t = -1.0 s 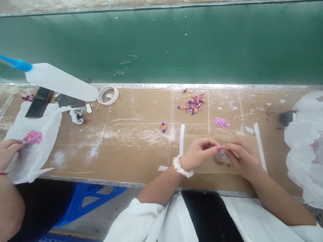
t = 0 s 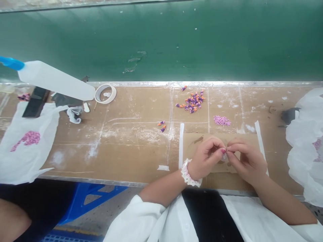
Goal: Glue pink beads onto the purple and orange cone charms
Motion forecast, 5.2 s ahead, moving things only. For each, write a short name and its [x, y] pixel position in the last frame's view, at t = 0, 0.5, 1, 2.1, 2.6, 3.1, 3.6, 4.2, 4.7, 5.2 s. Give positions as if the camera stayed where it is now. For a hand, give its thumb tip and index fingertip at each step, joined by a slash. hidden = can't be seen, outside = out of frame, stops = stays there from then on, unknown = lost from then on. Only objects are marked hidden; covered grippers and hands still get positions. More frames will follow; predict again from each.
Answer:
purple and orange cone charm: [163, 128] [163, 128] hidden [215, 140] [218, 147] [220, 149] [219, 151] [217, 148] [194, 104] hidden
thin glue applicator stick: hidden hidden hidden [226, 151] [230, 153] [229, 155] [227, 156] [229, 143] hidden hidden
left hand: [226, 149]/[224, 155] [226, 154]/[226, 156] [175, 131]/[174, 132] [219, 141]/[213, 144] [225, 147]/[219, 150] [226, 149]/[222, 152] [225, 153]/[220, 154] [221, 144]/[216, 146] [200, 111]/[197, 101] [219, 140]/[220, 137]
right hand: [227, 153]/[228, 154] [229, 153]/[231, 159] [233, 154]/[236, 160] [231, 155]/[237, 161] [231, 152]/[234, 158] [229, 153]/[232, 158] [228, 156]/[229, 161] [233, 144]/[233, 145] [226, 129]/[221, 128] [227, 127]/[224, 130]

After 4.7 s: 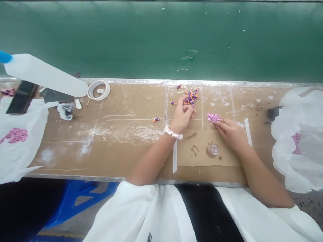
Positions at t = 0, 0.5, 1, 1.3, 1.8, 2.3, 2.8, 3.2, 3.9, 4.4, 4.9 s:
purple and orange cone charm: [157, 120] [157, 120] [157, 120] [157, 120] [157, 120] hidden hidden hidden [210, 144] [213, 146] [214, 148]
small pink bead: hidden [217, 121] [213, 138] [214, 138] [215, 140] hidden hidden hidden hidden [217, 147] [218, 149]
thin glue applicator stick: hidden hidden hidden hidden hidden hidden [214, 145] [215, 146] [219, 146] [222, 147] [221, 150]
left hand: [193, 108]/[190, 99] [210, 135]/[211, 133] [215, 138]/[213, 142] [213, 138]/[213, 141] [213, 141]/[213, 143] [172, 123]/[171, 119] [157, 121]/[156, 122] [159, 126]/[162, 126] [215, 143]/[212, 143] [216, 147]/[215, 148] [218, 148]/[216, 149]
right hand: [218, 126]/[213, 125] [219, 124]/[216, 127] [216, 139]/[215, 139] [216, 140]/[216, 140] [217, 141]/[217, 142] [222, 143]/[224, 147] [219, 151]/[223, 157] [219, 150]/[224, 155] [225, 147]/[228, 151] [223, 149]/[225, 152] [222, 150]/[223, 154]

